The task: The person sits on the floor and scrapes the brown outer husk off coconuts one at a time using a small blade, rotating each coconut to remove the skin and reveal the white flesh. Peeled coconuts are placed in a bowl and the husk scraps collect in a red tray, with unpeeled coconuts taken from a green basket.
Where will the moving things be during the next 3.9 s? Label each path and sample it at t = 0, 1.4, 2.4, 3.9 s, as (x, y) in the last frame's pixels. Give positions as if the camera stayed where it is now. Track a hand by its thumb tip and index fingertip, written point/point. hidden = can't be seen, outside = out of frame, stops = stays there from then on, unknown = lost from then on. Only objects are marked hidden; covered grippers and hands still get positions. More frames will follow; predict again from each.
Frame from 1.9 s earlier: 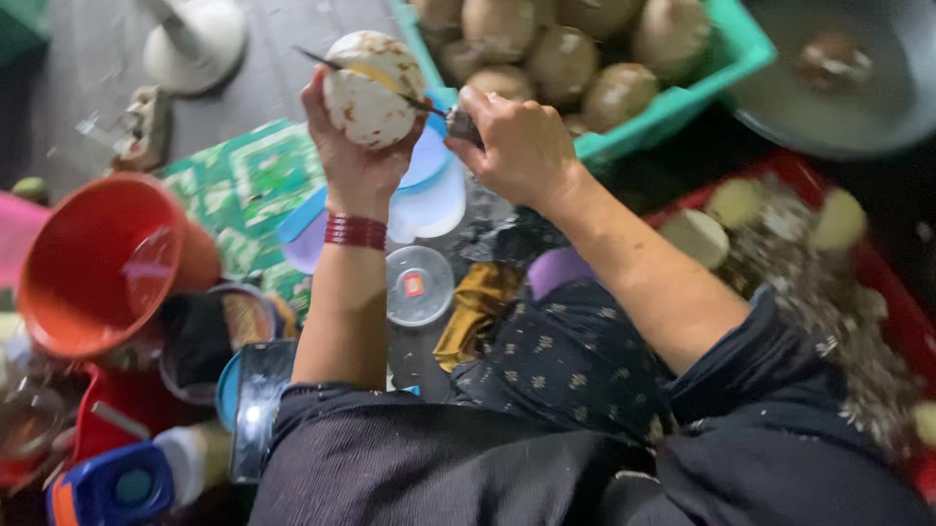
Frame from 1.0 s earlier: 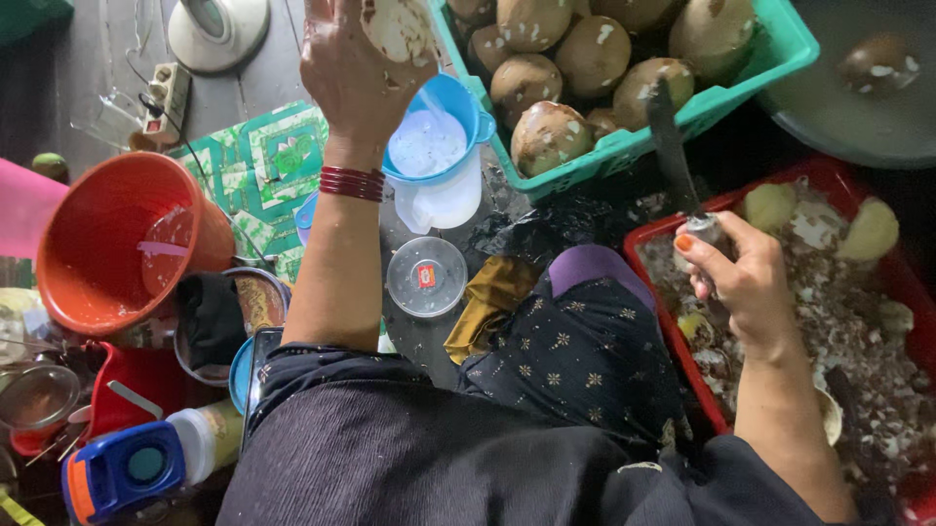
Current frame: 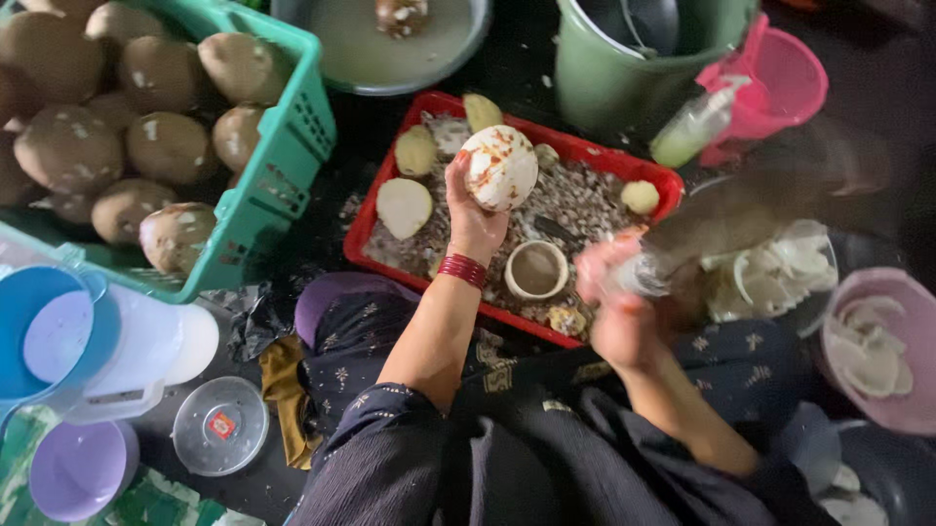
peeled white coconut: (499, 168) (551, 227) (543, 211) (412, 55)
large knife: (680, 245) (574, 194) stops
left hand: (458, 160)/(483, 144) (563, 251)/(552, 194) (515, 195)/(524, 168) (385, 80)/(378, 69)
right hand: (564, 269)/(568, 254) (575, 268)/(553, 213) (550, 230)/(556, 205) (431, 54)/(428, 26)

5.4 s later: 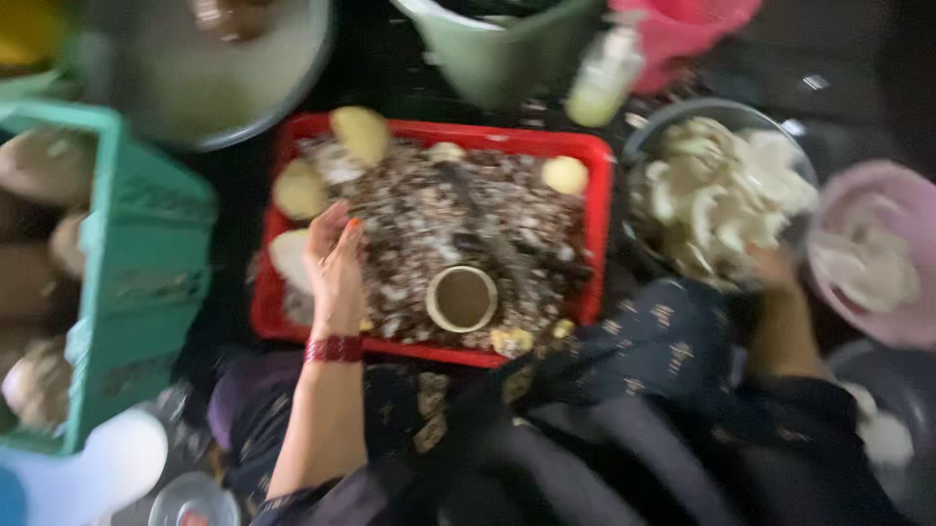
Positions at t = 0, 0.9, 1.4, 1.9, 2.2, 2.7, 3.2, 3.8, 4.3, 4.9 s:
large knife: (471, 207) (471, 207) (471, 207) (471, 207) (471, 207) (488, 219) (508, 182) stops
wet brown coconut: (231, 15) (259, 33) (253, 46) (423, 243) (468, 288) (467, 290) (467, 284) (460, 274) (460, 278) (466, 283)
left hand: (357, 221)/(347, 204) (320, 184)/(302, 164) (277, 175)/(290, 152) (446, 291)/(399, 189) (507, 322)/(441, 255) (488, 333)/(441, 246) (490, 328)/(438, 243) (496, 299)/(451, 231) (484, 297)/(457, 246) (486, 305)/(457, 245)
right hand: (741, 247)/(750, 246) (282, 79)/(220, 16) (286, 47)/(288, 28) (478, 281)/(477, 197) (501, 267)/(493, 240) (550, 248)/(520, 220) (548, 255)/(532, 219) (479, 269)/(477, 250) (471, 264)/(464, 250) (478, 257)/(474, 249)

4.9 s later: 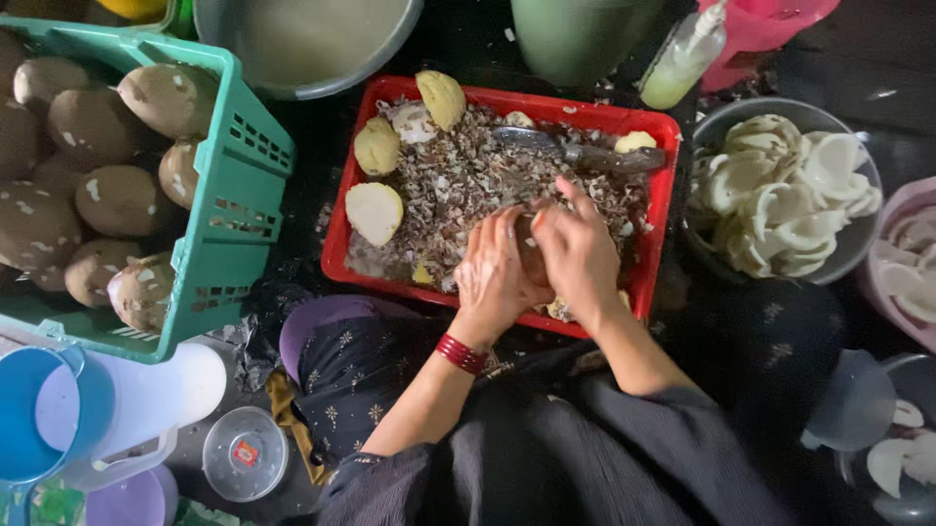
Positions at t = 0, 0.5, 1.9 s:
left hand: (543, 273)/(522, 209) (546, 270)/(523, 208) (543, 245)/(518, 193)
right hand: (539, 224)/(534, 217) (540, 246)/(536, 234) (538, 237)/(534, 222)

